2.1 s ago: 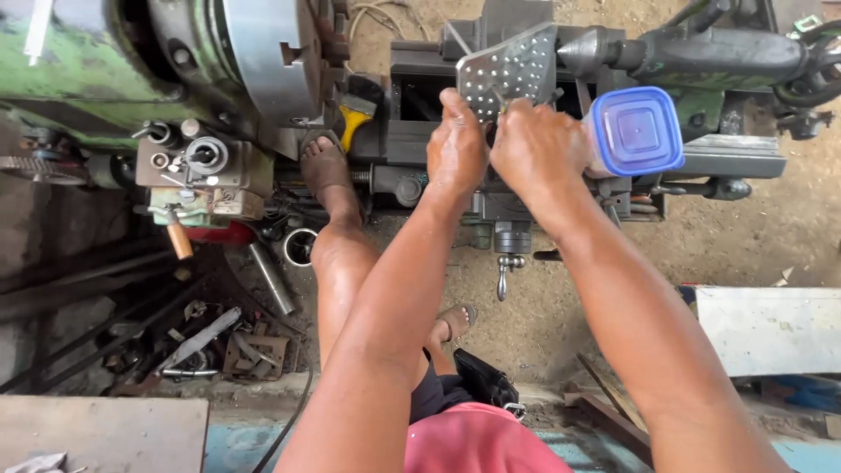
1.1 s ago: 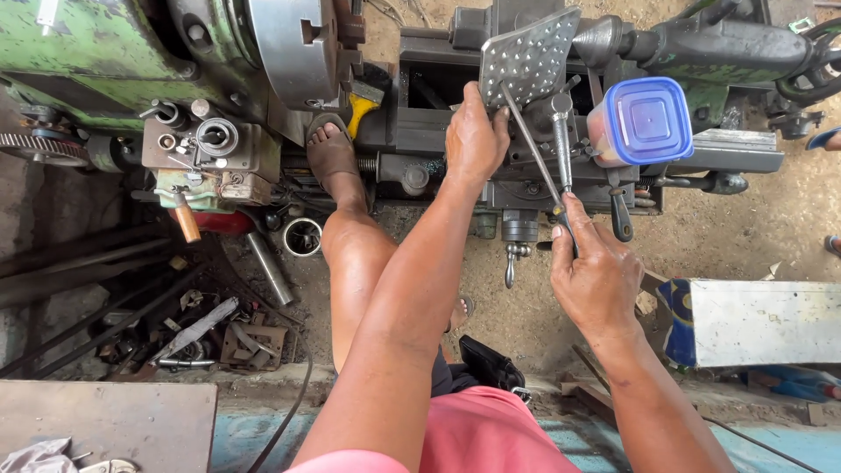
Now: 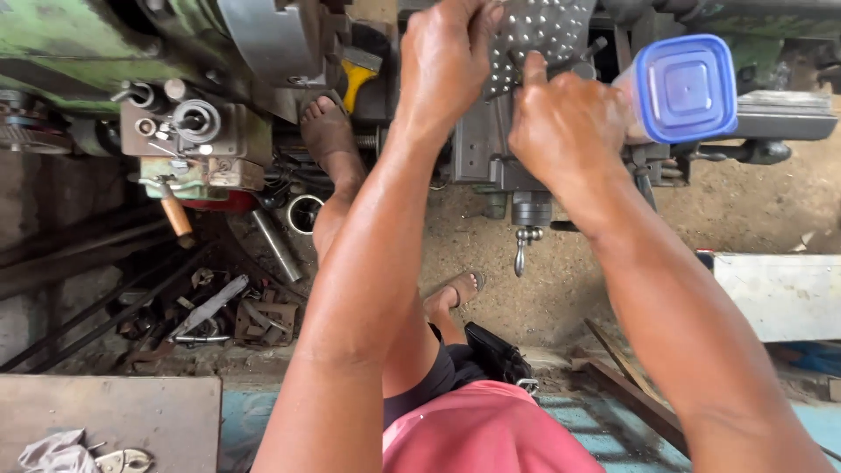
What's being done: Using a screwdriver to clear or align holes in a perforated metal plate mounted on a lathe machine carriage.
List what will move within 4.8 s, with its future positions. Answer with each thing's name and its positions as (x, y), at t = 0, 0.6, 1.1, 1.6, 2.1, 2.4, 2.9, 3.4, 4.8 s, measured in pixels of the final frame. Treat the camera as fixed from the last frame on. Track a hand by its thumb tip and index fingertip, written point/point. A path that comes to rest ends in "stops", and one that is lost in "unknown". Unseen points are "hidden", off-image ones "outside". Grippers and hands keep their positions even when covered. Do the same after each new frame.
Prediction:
perforated metal plate: (539, 33) (534, 26) (540, 34) (534, 39) (539, 52) (538, 53) (536, 58) (528, 64) (526, 67)
long black-handled screwdriver: (528, 66) (543, 107) (551, 96) (581, 207) (546, 180) (518, 135) (534, 161) (538, 229) (560, 185)
left hand: (495, 10)/(491, 16) (499, 11)/(497, 22) (500, 16)/(497, 29) (495, 14)/(496, 5) (493, 13)/(479, 39) (488, 14)/(482, 32) (480, 16)/(476, 38) (473, 21)/(467, 31) (465, 19)/(477, 34)
right hand: (530, 100)/(539, 51) (563, 158)/(594, 150) (571, 120)/(572, 153) (611, 271)/(628, 264) (562, 237)/(575, 238) (520, 178)/(529, 180) (538, 207)/(551, 214) (547, 268)/(558, 262) (577, 236)/(581, 237)

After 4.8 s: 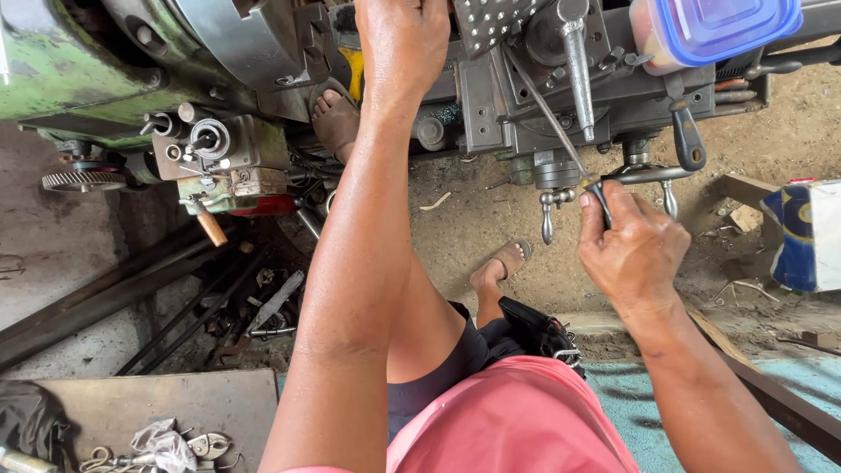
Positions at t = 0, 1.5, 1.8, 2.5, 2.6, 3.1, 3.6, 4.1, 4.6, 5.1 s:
perforated metal plate: (497, 13) (500, 11) (503, 7) outside outside outside outside outside outside outside
long black-handled screwdriver: (564, 139) (509, 95) (560, 166) (517, 99) (534, 103) (568, 187) (531, 127) (528, 105) (510, 55) (490, 53)
left hand: outside outside/(412, 12) unknown
right hand: (590, 194)/(596, 195) (521, 141)/(535, 158) (579, 207)/(588, 210) (528, 155)/(544, 154) (543, 157)/(562, 151) (586, 226)/(598, 201) (555, 196)/(563, 154) (561, 166)/(546, 115) (542, 113)/(526, 66) (518, 102)/(507, 62)

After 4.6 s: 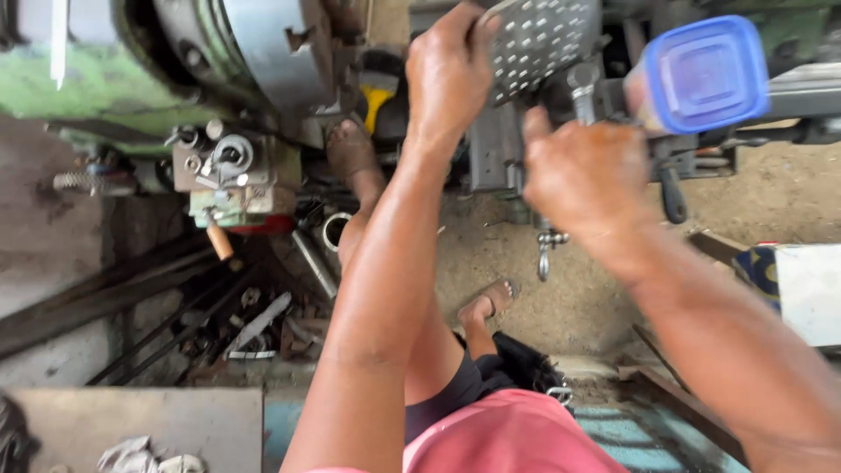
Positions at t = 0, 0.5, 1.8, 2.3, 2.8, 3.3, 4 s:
perforated metal plate: (541, 42) (537, 34) (539, 33) (545, 30) (545, 22) (535, 34) (541, 29)
long black-handled screwdriver: (532, 112) (516, 109) (548, 163) (534, 116) (537, 101) (538, 127) (509, 88)
right hand: (557, 163)/(545, 122) (537, 152)/(528, 117) (572, 226)/(573, 189) (551, 171)/(550, 139) (550, 142)/(569, 160) (550, 171)/(575, 175) (526, 130)/(532, 126)

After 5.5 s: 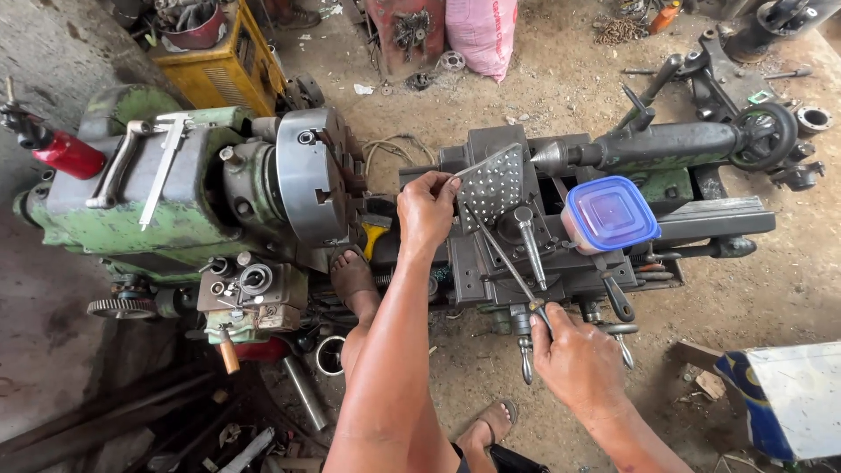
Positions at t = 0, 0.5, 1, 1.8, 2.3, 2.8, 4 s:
long black-handled screwdriver: (511, 271) (498, 238) (498, 241) (495, 236) (469, 212) (491, 240) (524, 271)
right hand: (535, 322)/(549, 305) (519, 283)/(534, 269) (512, 279)/(519, 251) (506, 272)/(523, 265) (479, 229)/(500, 234) (505, 271)/(525, 274) (553, 310)/(568, 292)

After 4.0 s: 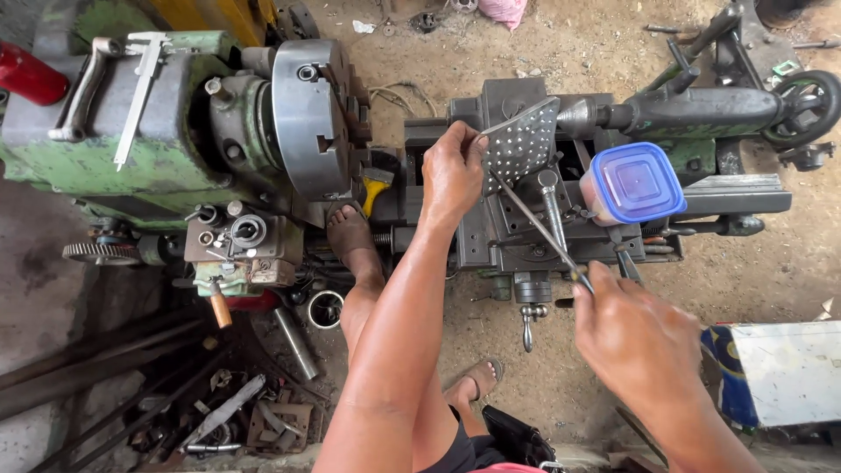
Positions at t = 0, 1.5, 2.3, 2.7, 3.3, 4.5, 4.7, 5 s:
long black-handled screwdriver: (551, 240) (530, 200) (525, 185) (520, 167) (521, 173) (579, 290) (566, 247) (544, 226)
right hand: (580, 286)/(596, 266) (548, 262)/(555, 248) (550, 222)/(556, 213) (530, 205)/(545, 214) (545, 230)/(534, 233) (607, 327)/(620, 306) (592, 311)/(602, 270) (569, 287)/(575, 251)

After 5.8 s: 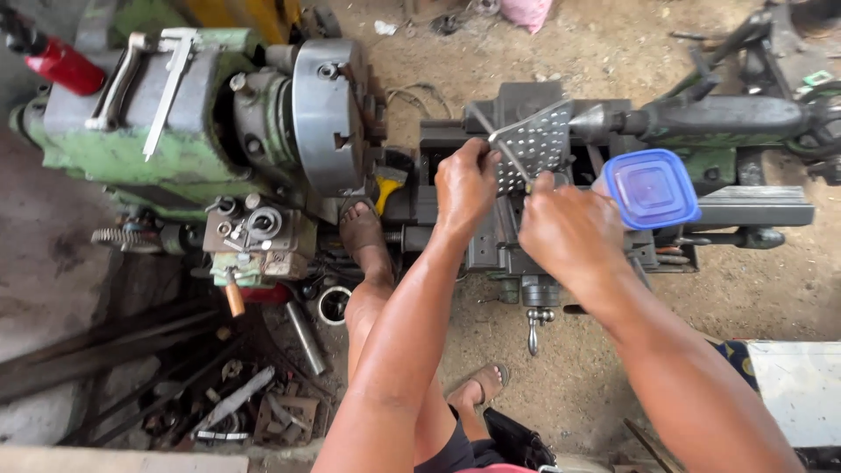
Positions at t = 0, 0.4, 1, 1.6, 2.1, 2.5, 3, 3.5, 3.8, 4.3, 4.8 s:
long black-handled screwdriver: (516, 163) (508, 158) (527, 196) (498, 156) (507, 148) (502, 144) (515, 150) (528, 183) (600, 263) (559, 224) (550, 188)
left hand: (498, 158)/(493, 156) (497, 158)/(493, 161) (495, 160)/(491, 163) (496, 164)/(491, 154) (490, 159)/(487, 159) (493, 159)/(488, 161) (489, 163)/(486, 162) (492, 158)/(492, 158) (491, 157)/(490, 168) (497, 171)/(497, 119) (505, 194)/(510, 121)
right hand: (527, 219)/(544, 203) (522, 203)/(537, 203) (531, 243)/(555, 251) (508, 177)/(529, 184) (527, 196)/(523, 202) (520, 191)/(510, 201) (536, 208)/(533, 184) (545, 248)/(551, 230) (632, 323)/(642, 300) (583, 285)/(596, 262) (566, 232)/(578, 222)

